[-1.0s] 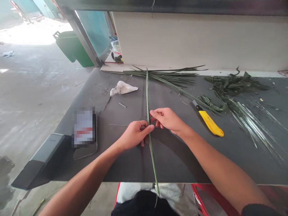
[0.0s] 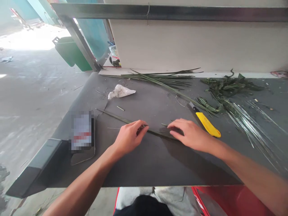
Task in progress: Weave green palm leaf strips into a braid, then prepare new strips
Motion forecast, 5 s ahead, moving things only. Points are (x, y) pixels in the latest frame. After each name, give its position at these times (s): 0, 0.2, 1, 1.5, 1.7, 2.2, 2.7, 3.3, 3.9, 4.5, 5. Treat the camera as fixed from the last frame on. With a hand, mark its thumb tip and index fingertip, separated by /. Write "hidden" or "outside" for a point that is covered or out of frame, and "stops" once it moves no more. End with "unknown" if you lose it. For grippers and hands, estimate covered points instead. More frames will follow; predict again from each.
narrow green palm leaf strip: (155, 133) (158, 133) (157, 132) (142, 127) (159, 132) (157, 96) (154, 87) (169, 92) stops
split V-shaped green palm leaf: (176, 92) (176, 92) (170, 100) (142, 124) (137, 122) (138, 122) (134, 119) (146, 124) (156, 123) (154, 123) (154, 122)
left hand: (146, 127)/(146, 127) (146, 128)/(146, 129) (146, 125)/(145, 128) (144, 117)/(139, 126) (136, 113)/(133, 124) (138, 115)/(135, 126) (138, 114)/(135, 125) (148, 118)/(142, 126) (159, 124)/(155, 130) (155, 128)/(151, 132) (154, 124)/(151, 131)
right hand: (172, 129)/(169, 129) (180, 101)/(179, 98) (171, 101)/(172, 101) (150, 129)/(150, 130) (164, 137)/(164, 132) (178, 101)/(175, 104) (162, 90)/(160, 90) (144, 125)/(146, 123) (155, 116)/(157, 114) (152, 125)/(155, 121) (153, 121)/(156, 119)

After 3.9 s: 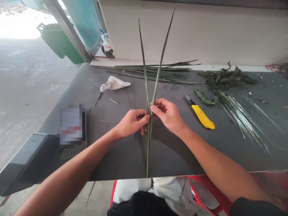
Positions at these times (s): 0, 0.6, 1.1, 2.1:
left hand: (153, 117)/(150, 123) (150, 121)/(145, 125) (149, 117)/(145, 124) (147, 118)/(143, 128)
right hand: (150, 108)/(152, 107) (146, 118)/(150, 114) (147, 114)/(151, 112) (145, 120)/(154, 125)

